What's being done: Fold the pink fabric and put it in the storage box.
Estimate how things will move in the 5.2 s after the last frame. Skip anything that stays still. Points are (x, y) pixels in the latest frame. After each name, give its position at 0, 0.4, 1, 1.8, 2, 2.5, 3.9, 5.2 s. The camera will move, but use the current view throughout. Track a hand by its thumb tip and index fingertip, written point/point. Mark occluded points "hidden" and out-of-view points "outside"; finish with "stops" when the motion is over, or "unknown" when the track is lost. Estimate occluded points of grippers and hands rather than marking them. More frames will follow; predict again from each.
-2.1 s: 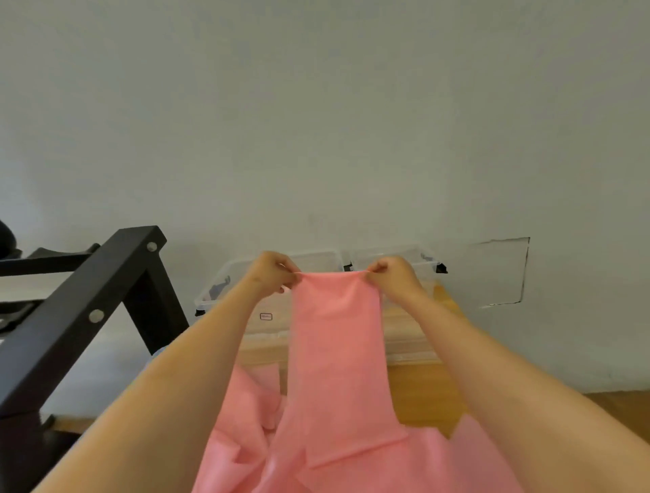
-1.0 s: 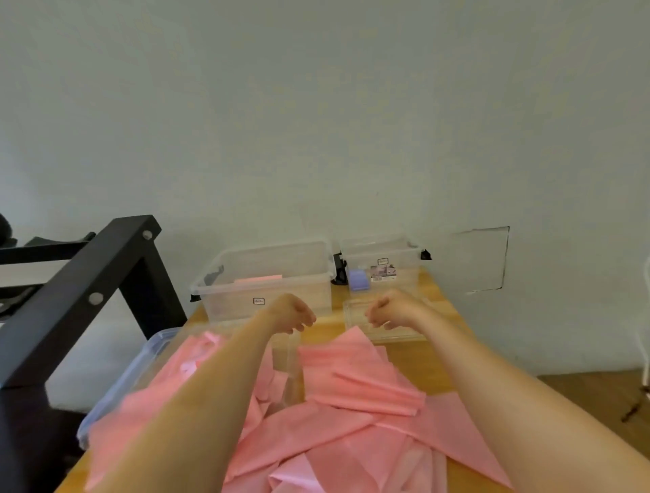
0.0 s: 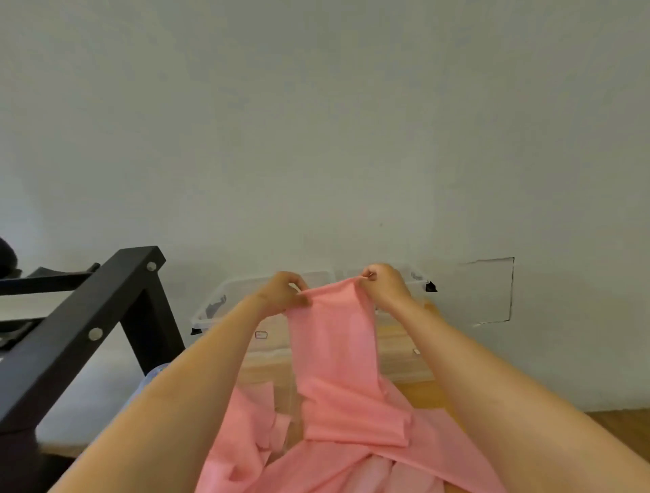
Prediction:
long pink fabric strip: (340, 361) (333, 305) (339, 293) (344, 426) (344, 426) (348, 428) (339, 316) (353, 423)
left hand: (306, 303)/(303, 297) (292, 184)/(292, 172) (289, 175)/(284, 183) (305, 341)/(311, 341) (299, 364)/(307, 366) (313, 388)/(317, 382) (298, 196)/(293, 196) (315, 393)/(315, 393)
right hand: (359, 282)/(357, 286) (360, 164)/(356, 167) (350, 142)/(354, 162) (349, 331)/(348, 338) (357, 356)/(351, 356) (360, 370)/(356, 374) (363, 187)/(361, 197) (362, 378)/(361, 381)

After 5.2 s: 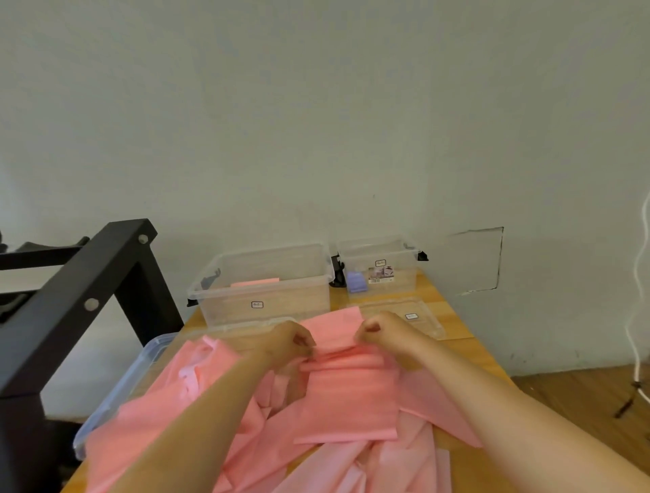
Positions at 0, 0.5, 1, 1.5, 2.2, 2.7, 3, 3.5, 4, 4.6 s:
long pink fabric strip: (348, 378) (336, 355) (346, 374) (343, 375) (338, 370) (342, 372) (339, 372) (335, 363) stops
left hand: (311, 355)/(312, 355) (312, 304)/(303, 302) (308, 343)/(312, 331) (320, 344)/(335, 344) (312, 355)/(318, 365) (308, 360)/(306, 369) (306, 363)/(306, 371) (303, 367)/(305, 358) (308, 372)/(308, 360) (302, 366)/(303, 361)
right hand: (356, 340)/(355, 343) (352, 287)/(354, 296) (364, 324)/(365, 326) (358, 338)/(356, 338) (361, 351)/(363, 353) (362, 356)/(367, 360) (361, 369)/(361, 363) (368, 353)/(366, 349) (367, 362)/(368, 354) (369, 357)/(370, 354)

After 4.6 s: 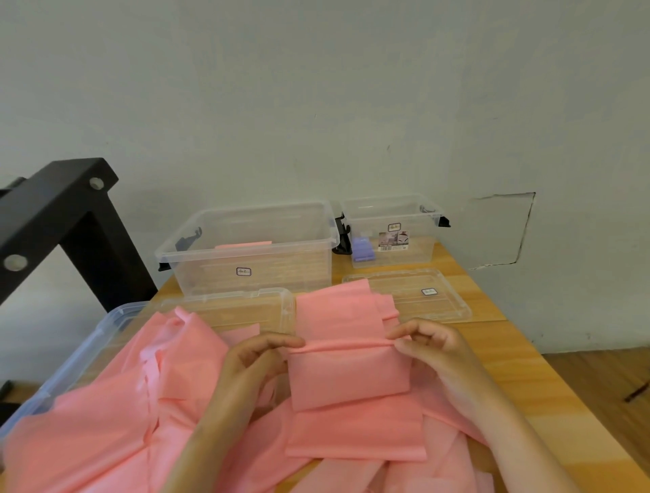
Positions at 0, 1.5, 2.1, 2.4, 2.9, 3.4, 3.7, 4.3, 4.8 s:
left hand: (298, 355)/(300, 347) (303, 360)/(301, 339) (305, 363)/(303, 342) (312, 354)/(305, 348) (303, 353)/(306, 354) (307, 362)/(311, 349) (303, 358)/(313, 350) (298, 350)/(303, 346) (299, 349)/(305, 345)
right hand: (388, 345)/(389, 341) (385, 350)/(385, 334) (382, 355)/(380, 338) (380, 344)/(380, 340) (382, 348)/(376, 343) (380, 356)/(378, 342) (379, 346)/(378, 340) (383, 352)/(378, 322) (388, 361)/(377, 346)

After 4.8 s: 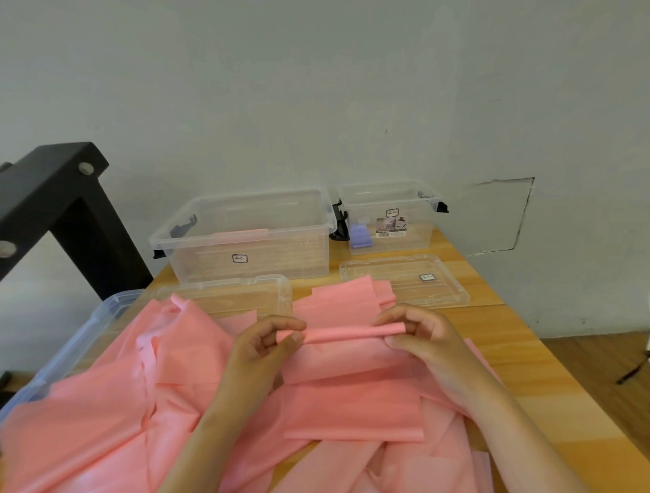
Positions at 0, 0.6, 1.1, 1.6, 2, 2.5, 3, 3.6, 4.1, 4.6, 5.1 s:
left hand: (297, 333)/(302, 329) (303, 335)/(305, 338) (301, 337)/(311, 330) (308, 342)/(306, 331) (311, 337)/(313, 329) (306, 344)/(308, 333) (297, 328)/(305, 316) (300, 328)/(302, 328) (312, 341)/(309, 330) (300, 332)/(309, 329) (301, 336)/(303, 328)
right hand: (386, 344)/(375, 329) (380, 322)/(374, 327) (376, 332)/(376, 323) (373, 339)/(373, 318) (376, 333)/(374, 329) (374, 337)/(374, 328) (370, 329)/(366, 328) (372, 322)/(369, 327) (376, 333)/(378, 322) (373, 339)/(373, 321) (368, 340)/(378, 333)

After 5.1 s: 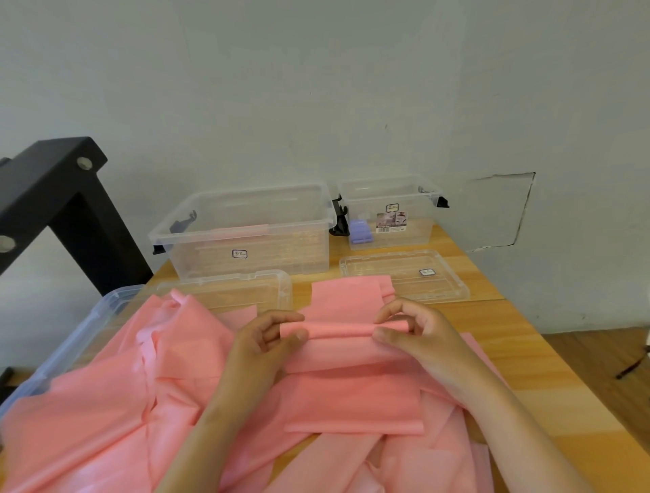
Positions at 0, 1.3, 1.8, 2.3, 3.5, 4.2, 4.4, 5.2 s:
left hand: (300, 331)/(303, 322) (308, 331)/(304, 327) (320, 337)/(308, 315) (318, 338)/(314, 328) (310, 331)/(311, 326) (316, 330)/(310, 323) (315, 333)/(305, 325) (303, 324)/(299, 332)
right hand: (368, 334)/(378, 327) (374, 335)/(374, 320) (368, 334)/(373, 325) (369, 335)/(375, 324) (368, 332)/(376, 317) (370, 334)/(375, 321) (372, 333)/(376, 319) (368, 330)/(368, 316)

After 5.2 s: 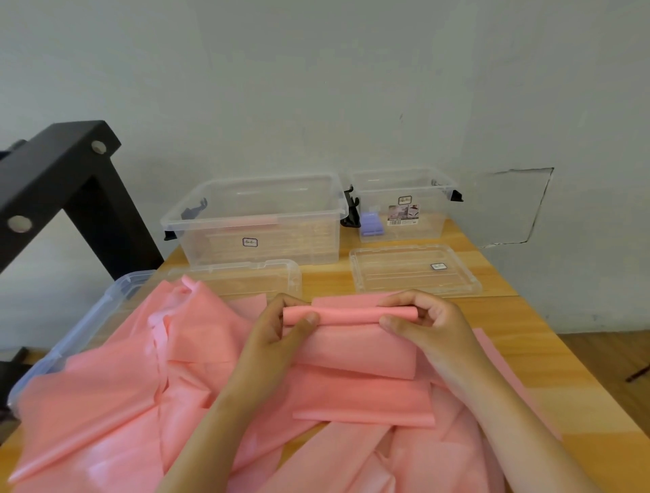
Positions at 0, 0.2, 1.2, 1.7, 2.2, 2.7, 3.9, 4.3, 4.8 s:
left hand: (315, 313)/(311, 321) (313, 312)/(315, 322) (317, 319)/(320, 313) (320, 320)/(320, 319) (323, 331)/(313, 310) (320, 320)/(313, 310) (335, 339)/(323, 314) (328, 326)/(320, 309) (329, 326)/(324, 322)
right hand: (380, 321)/(380, 307) (379, 321)/(383, 308) (376, 327)/(381, 314) (372, 332)/(379, 314) (369, 327)/(375, 316) (375, 324)/(379, 317) (372, 332)/(377, 313) (381, 327)/(385, 310) (381, 324)/(390, 308)

